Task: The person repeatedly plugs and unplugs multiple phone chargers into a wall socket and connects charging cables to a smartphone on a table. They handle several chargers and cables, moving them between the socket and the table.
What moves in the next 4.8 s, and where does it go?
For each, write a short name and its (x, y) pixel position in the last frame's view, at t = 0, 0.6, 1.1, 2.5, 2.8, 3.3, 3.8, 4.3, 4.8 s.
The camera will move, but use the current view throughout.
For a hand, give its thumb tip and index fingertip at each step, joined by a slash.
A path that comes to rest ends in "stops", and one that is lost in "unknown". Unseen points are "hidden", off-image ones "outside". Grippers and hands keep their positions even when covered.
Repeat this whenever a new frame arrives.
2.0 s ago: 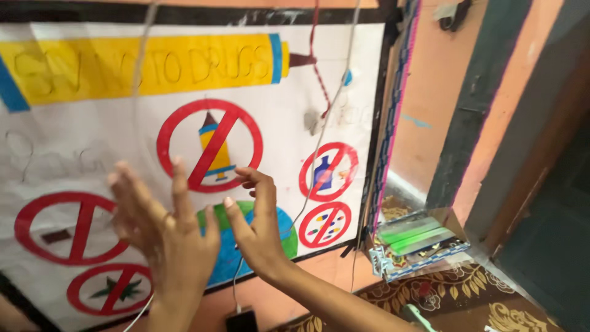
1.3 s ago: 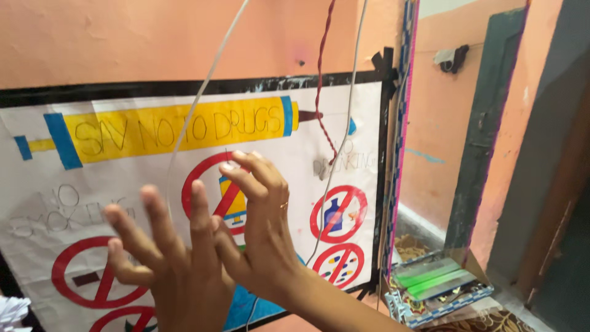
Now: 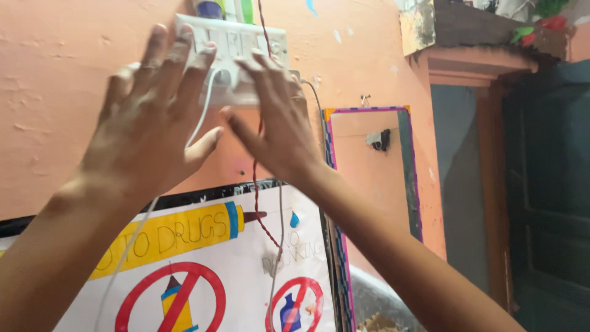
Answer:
left hand: (218, 130)/(207, 44) (124, 9)/(165, 17) (162, 35)/(181, 38) (181, 96)/(197, 32) (202, 124)/(183, 34) (217, 126)/(184, 34) (218, 126)/(188, 39) (218, 124)/(186, 38) (215, 123)/(193, 41)
right hand: (227, 113)/(245, 58) (305, 49)/(284, 47) (244, 42)/(237, 32) (237, 70)/(242, 71) (245, 88)/(232, 23) (238, 92)/(234, 20) (239, 96)/(219, 18) (245, 93)/(216, 17) (248, 92)/(235, 64)

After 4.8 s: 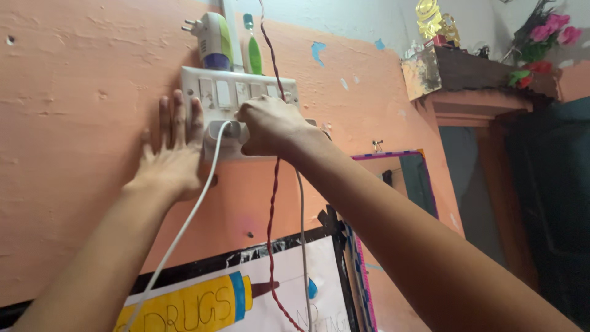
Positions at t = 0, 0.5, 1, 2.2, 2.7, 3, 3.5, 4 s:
white charging cable: (182, 231) (182, 231) (182, 231) outside outside outside outside outside
left hand: (216, 181)/(193, 99) (196, 147)/(203, 83) (196, 149)/(205, 82) outside unknown
right hand: (252, 147)/(237, 119) (246, 152)/(243, 135) (245, 153)/(244, 135) unknown

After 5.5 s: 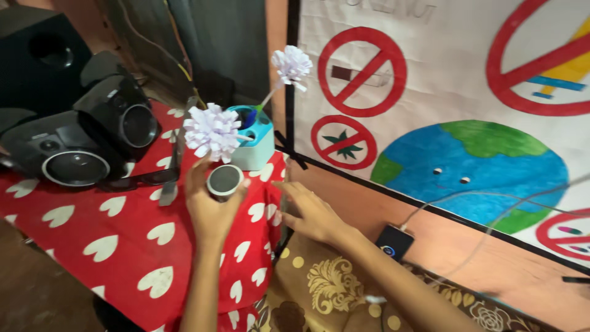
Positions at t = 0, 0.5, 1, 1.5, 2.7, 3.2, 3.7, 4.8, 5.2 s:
smartphone: (394, 243) (394, 243) (416, 233) (414, 231) hidden hidden (392, 250) (344, 269) (339, 272)
small round speaker: (225, 182) (245, 182) hidden hidden hidden hidden hidden hidden hidden
grey-white charging cable: (498, 195) (498, 195) (498, 195) outside outside outside outside outside outside
left hand: (245, 182)/(212, 161) (367, 229)/(365, 216) (411, 222)/(389, 219) (421, 230)/(402, 226) (418, 249)/(407, 237) (423, 244)/(408, 233) (433, 254)/(405, 231) (354, 259)/(336, 246) (403, 274)/(387, 252)
right hand: (282, 218)/(275, 183) (379, 225)/(375, 208) (451, 249)/(452, 234) (441, 237)/(447, 225) (411, 251)/(412, 246) (433, 212)/(431, 211) (452, 239)/(446, 250) (460, 270)/(452, 278) (427, 323)/(423, 328)

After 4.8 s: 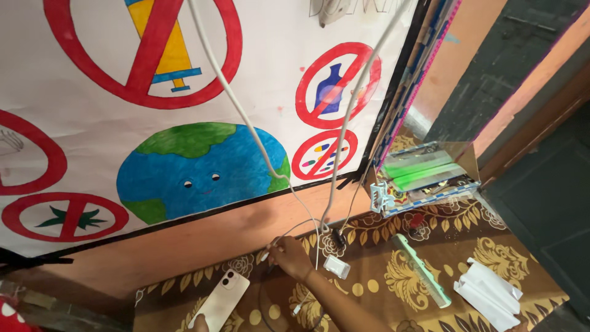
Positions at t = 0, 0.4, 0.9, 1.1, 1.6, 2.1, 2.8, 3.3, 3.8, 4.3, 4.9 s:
black earbuds case: (337, 240) (337, 240) (337, 240) (337, 240) (327, 254) (315, 268) (301, 275) (289, 287) (292, 284) (283, 283) (292, 290)
small white case: (336, 267) (336, 267) (336, 267) (336, 267) (336, 267) (336, 267) (336, 267) (336, 267) (336, 267) (325, 279) (325, 281)
grey-white charging cable: (336, 157) (319, 128) stops
left hand: (202, 301)/(179, 304) (248, 275)/(226, 267) (318, 252)/(317, 245) (329, 252)/(329, 247) (327, 253)/(324, 247) (321, 261)/(313, 258) (299, 259)/(298, 255) (277, 266)/(281, 260) (276, 271)/(277, 269) (287, 269)/(285, 273) (283, 281)/(278, 271)
right hand: (268, 246)/(270, 255) (272, 312)/(274, 318) (325, 281)/(330, 271) (352, 254)/(368, 246) (348, 220)/(348, 215) (318, 250)/(316, 253) (299, 242)/(288, 249) (284, 246)/(278, 259) (298, 249)/(294, 247) (318, 265)/(326, 260) (299, 274)/(295, 273)

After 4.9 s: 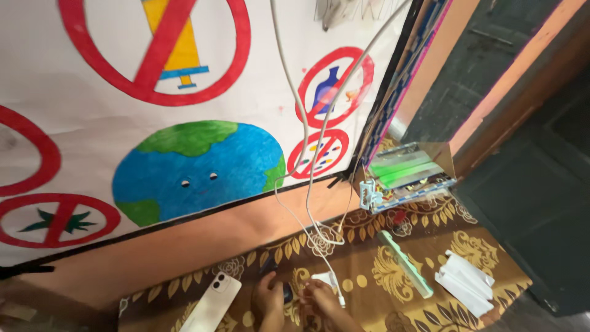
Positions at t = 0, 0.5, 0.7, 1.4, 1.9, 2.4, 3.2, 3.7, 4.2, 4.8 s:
white charging cable: (304, 129) (304, 129) (304, 129) (304, 129) (304, 129) (304, 129) (304, 129) hidden outside outside
left hand: (280, 283)/(274, 273) (237, 222)/(242, 213) (204, 151)/(203, 140) unknown
right hand: (299, 274)/(294, 274) (245, 224)/(235, 218) (197, 181)/(200, 143) unknown

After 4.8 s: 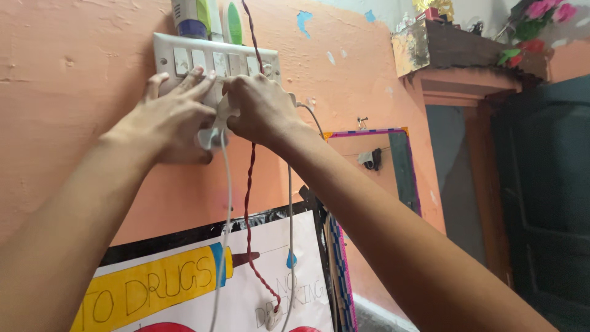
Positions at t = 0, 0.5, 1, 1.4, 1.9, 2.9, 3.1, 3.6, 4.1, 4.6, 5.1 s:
white rounded charger: (212, 138) (186, 161) (214, 154) (204, 130) (209, 126) (218, 132) (231, 140) (230, 134) (229, 124) (238, 138) (239, 141)
white rectangular charger: (224, 109) (222, 110) (230, 97) (239, 102) (234, 96) (236, 104) (236, 100) (247, 97) (241, 97) (250, 114) (248, 115)
beige charger: (292, 99) (292, 99) (292, 99) (292, 99) (292, 99) (292, 99) (292, 99) (292, 99) (292, 99) (282, 90) (281, 92)
white charging cable: (227, 235) (181, 252) (220, 251) (176, 224) (187, 178) (242, 194) (239, 186) (223, 164) (221, 155) (233, 190) (234, 190)
grey-white charging cable: (291, 240) (291, 240) (291, 240) (287, 198) (278, 163) (303, 180) (298, 164) (314, 154) (288, 157) (292, 191) (293, 188)
left hand: (204, 160)/(205, 134) (188, 172)/(180, 151) (208, 170)/(210, 143) (210, 152)/(204, 122) (201, 135)/(207, 116) (214, 148)/(216, 112) (231, 151)/(231, 125) (231, 149)/(239, 119) (234, 137)/(241, 115) (242, 141)/(239, 130) (243, 143)/(238, 133)
right hand: (237, 118)/(229, 100) (233, 112)/(232, 106) (219, 101)/(222, 91) (250, 87)/(233, 79) (235, 110)/(228, 81) (231, 122)/(242, 94) (229, 119)/(240, 85) (233, 118)/(245, 97) (271, 126)/(268, 76) (277, 104)/(281, 91) (277, 107)/(282, 90)

